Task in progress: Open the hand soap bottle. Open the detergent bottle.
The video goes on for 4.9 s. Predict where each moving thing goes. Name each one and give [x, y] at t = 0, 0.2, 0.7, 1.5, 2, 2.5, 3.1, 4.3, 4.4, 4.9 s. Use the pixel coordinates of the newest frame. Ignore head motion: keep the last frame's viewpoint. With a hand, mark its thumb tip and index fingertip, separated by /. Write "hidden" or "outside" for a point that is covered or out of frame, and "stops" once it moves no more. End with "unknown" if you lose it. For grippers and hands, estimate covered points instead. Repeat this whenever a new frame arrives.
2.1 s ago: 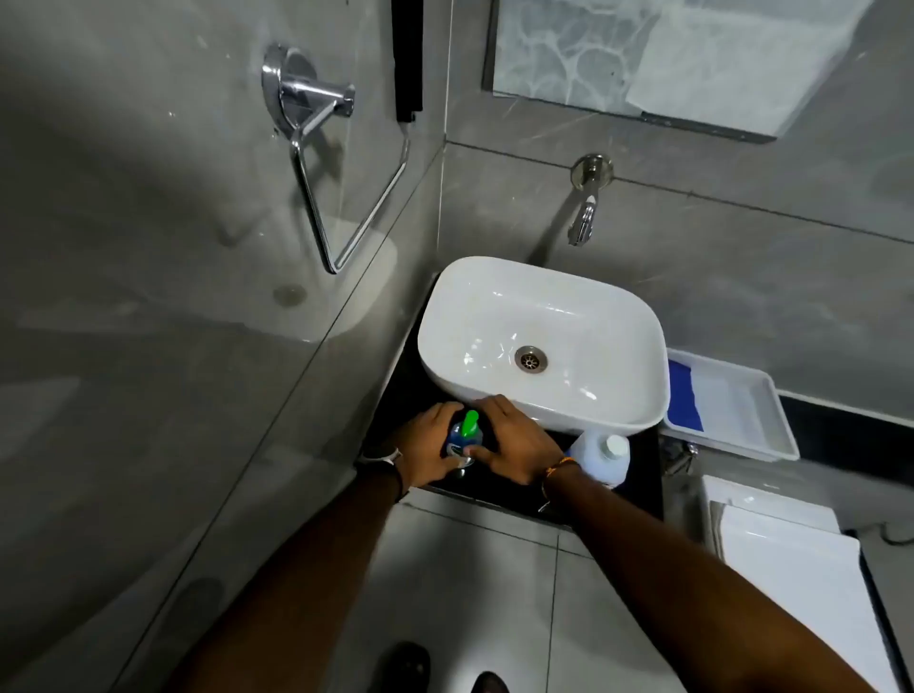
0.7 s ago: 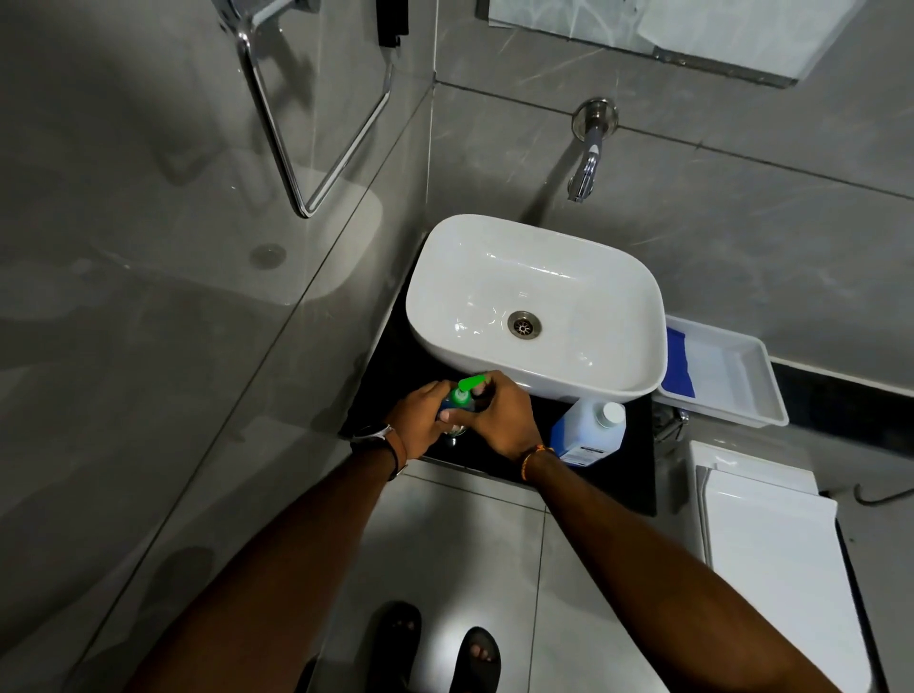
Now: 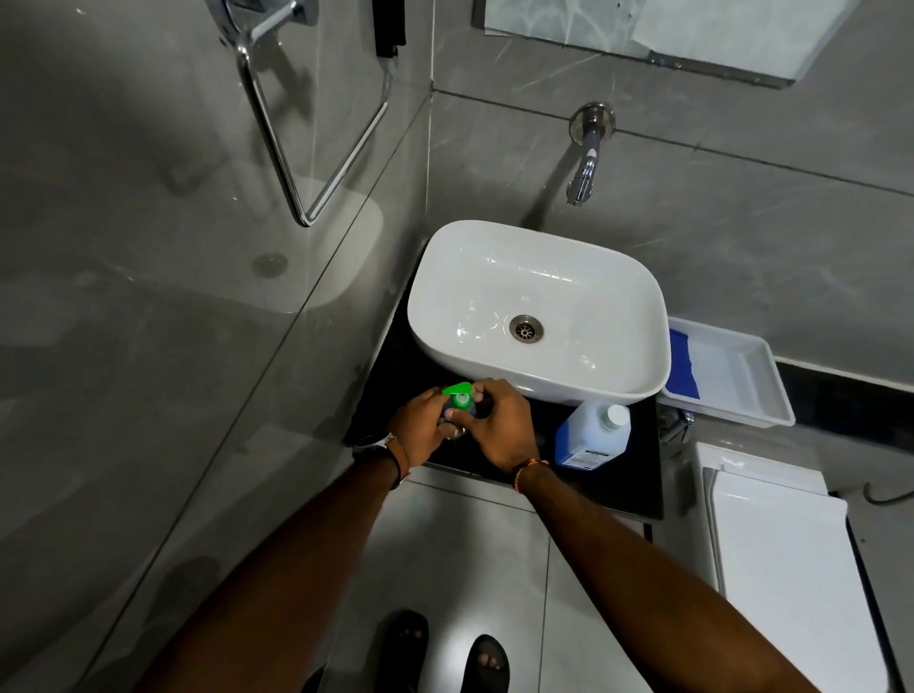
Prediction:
green pump cap with tube: [460, 394] [464, 396] [485, 356] [486, 409] [482, 410] [490, 420] stops
left hand: [454, 426]/[457, 397] [449, 427]/[453, 409] [459, 427]/[459, 395] [461, 429]/[457, 396] [459, 434]/[454, 392] [441, 460]/[409, 412] [557, 468]/[547, 432] [616, 413]/[615, 403] [612, 406]/[605, 402] [615, 433]/[629, 395]
right hand: [450, 415]/[468, 399] [448, 417]/[464, 393] [467, 367]/[483, 334] [500, 414]/[500, 408] [505, 413]/[498, 401] [503, 460]/[507, 430] [594, 486]/[641, 448] [586, 454]/[613, 411] stops

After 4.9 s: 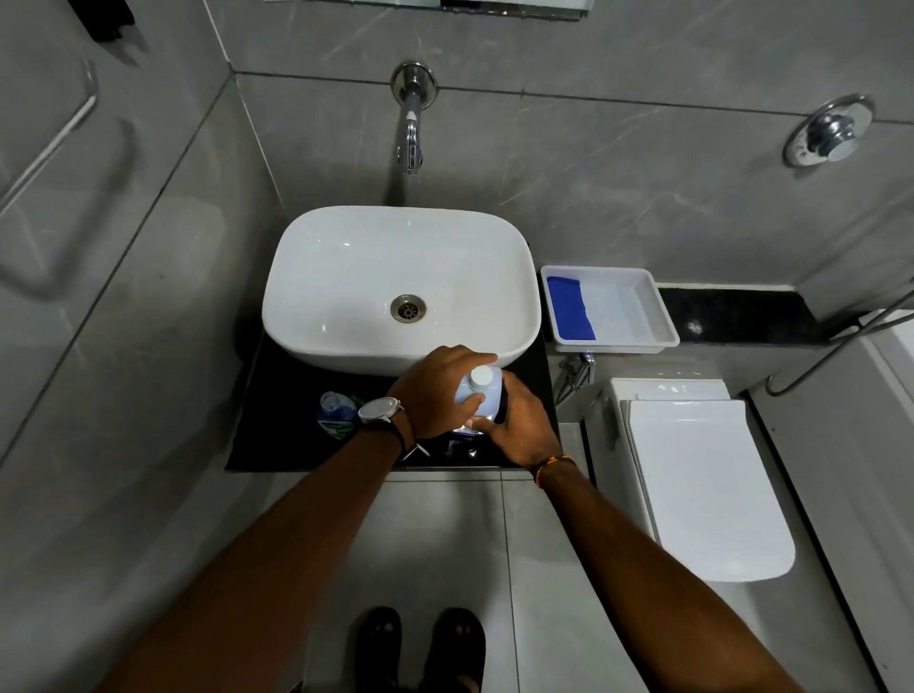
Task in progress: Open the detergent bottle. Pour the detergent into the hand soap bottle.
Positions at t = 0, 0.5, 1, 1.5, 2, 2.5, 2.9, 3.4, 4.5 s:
clear hand soap bottle: [337, 414] [337, 414] [337, 414] [337, 414] [337, 414] [322, 418] [345, 346] [376, 296] [385, 340]
translucent blue detergent bottle: [481, 400] [482, 399] [488, 400] [488, 400] [481, 401] [479, 396] [469, 339] [456, 247] [455, 282]
small white screw cap: [481, 376] [422, 373] [440, 416] [436, 422] stops
left hand: [481, 397]/[489, 356] [433, 382]/[424, 369] [441, 427]/[439, 412] [426, 461]/[419, 435] [340, 450]/[308, 405] [334, 434]/[317, 402] [351, 357]/[334, 314] [384, 302]/[367, 253] [389, 349]/[375, 303]
right hand: [464, 420]/[489, 373] [470, 419]/[493, 374] [476, 418]/[497, 375] [475, 421]/[497, 377] [463, 422]/[494, 381] [462, 416]/[490, 371] [446, 360]/[483, 304] [449, 290]/[465, 206] [470, 327]/[455, 247]

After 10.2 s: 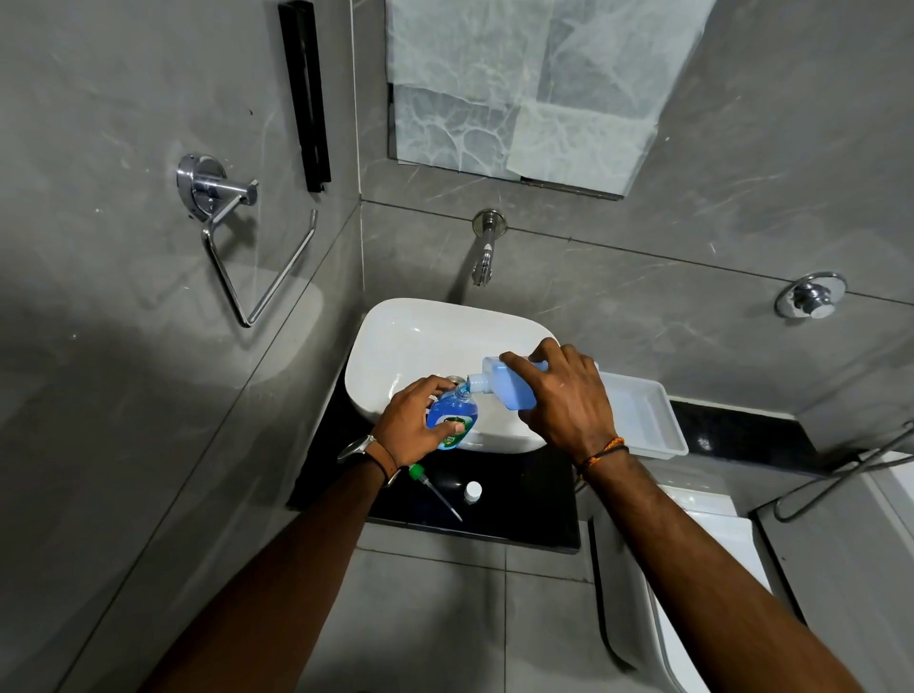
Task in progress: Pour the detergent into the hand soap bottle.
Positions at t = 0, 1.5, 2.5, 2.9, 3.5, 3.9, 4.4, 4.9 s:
clear hand soap bottle: [453, 416] [450, 414] [453, 419] [451, 419] [447, 417] [446, 417] [446, 415] [419, 420]
translucent blue detergent bottle: [510, 384] [508, 381] [512, 387] [510, 385] [506, 386] [504, 384] [502, 382] [513, 416]
left hand: [463, 426]/[453, 390] [460, 425]/[451, 389] [463, 431]/[457, 393] [459, 430]/[453, 392] [456, 429]/[449, 392] [455, 429]/[448, 391] [453, 427]/[446, 390] [424, 430]/[415, 397]
right hand: [527, 420]/[515, 360] [523, 419]/[512, 358] [528, 420]/[515, 360] [527, 420]/[513, 360] [521, 422]/[509, 359] [524, 418]/[509, 358] [521, 412]/[506, 354] [497, 430]/[521, 385]

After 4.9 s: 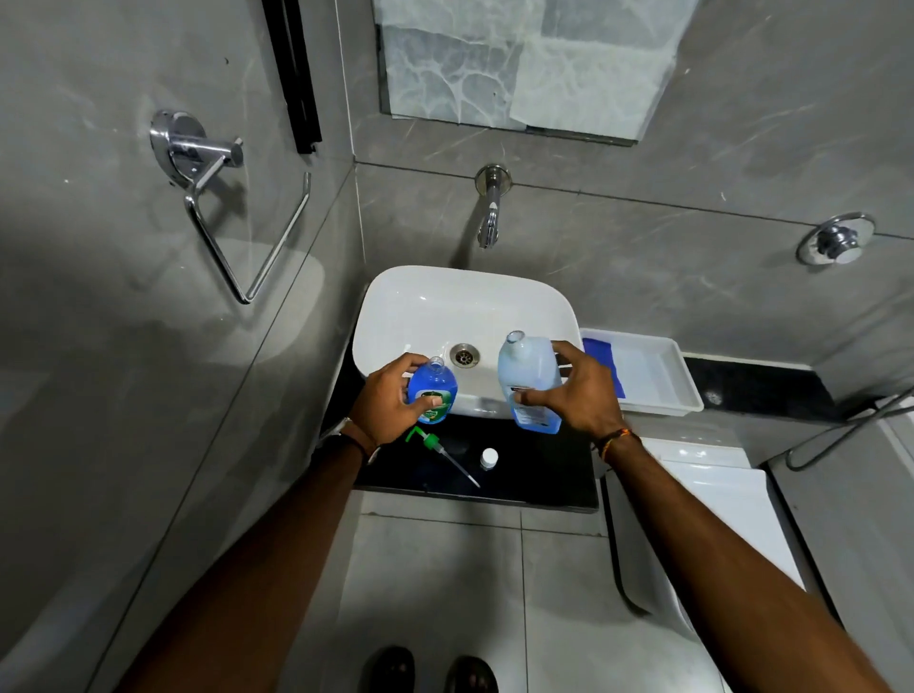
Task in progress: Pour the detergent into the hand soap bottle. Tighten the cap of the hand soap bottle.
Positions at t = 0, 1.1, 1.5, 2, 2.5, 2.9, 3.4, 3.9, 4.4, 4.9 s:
clear hand soap bottle: [433, 391] [400, 443] stops
green pump cap with tube: [433, 443] [433, 443] [433, 443] [433, 443] [422, 433] [430, 380] [416, 372] [405, 407] [403, 422] [400, 418]
translucent blue detergent bottle: [530, 383] [540, 436] stops
left hand: [439, 401]/[427, 368] [404, 456]/[399, 426] [406, 456]/[399, 424] [405, 463]/[397, 425] [401, 460]/[395, 426] stops
right hand: [514, 397]/[537, 350] [537, 462]/[551, 421] [533, 458]/[552, 419] [487, 493]/[497, 487] [434, 439]/[429, 431] [425, 389]/[430, 373] [410, 383]/[413, 368] [402, 420]/[401, 408] [399, 440]/[397, 422] [399, 434]/[391, 414]

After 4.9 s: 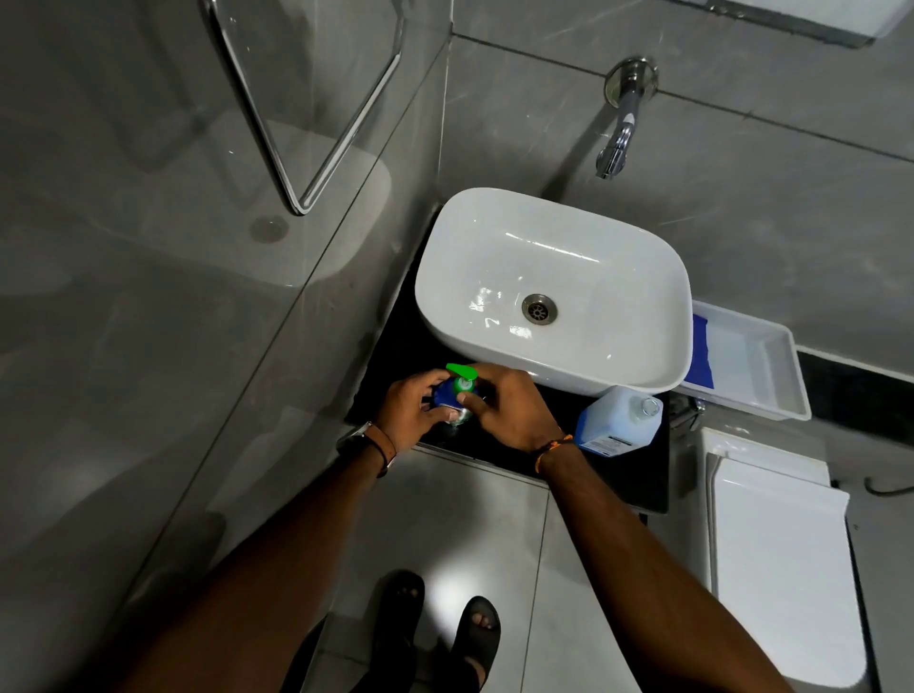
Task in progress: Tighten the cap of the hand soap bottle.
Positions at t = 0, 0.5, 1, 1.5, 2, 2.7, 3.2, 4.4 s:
clear hand soap bottle: [453, 399] [454, 398] [452, 400] [452, 398] [451, 399] [452, 397] [454, 398] [378, 364]
green pump cap with tube: [464, 379] [467, 381] [463, 382] [469, 383] [466, 385] [466, 383] [465, 390] [383, 347]
left hand: [456, 418]/[453, 381] [457, 417]/[452, 379] [457, 418]/[454, 381] [456, 417]/[450, 378] [459, 418]/[453, 378] [459, 418]/[451, 380] [459, 413]/[453, 377] [387, 365]/[369, 361]
right hand: [460, 397]/[453, 371] [464, 407]/[466, 378] [458, 401]/[464, 369] [473, 401]/[474, 373] [460, 400]/[467, 375] [458, 401]/[464, 379] [470, 387]/[452, 372] [403, 345]/[372, 337]

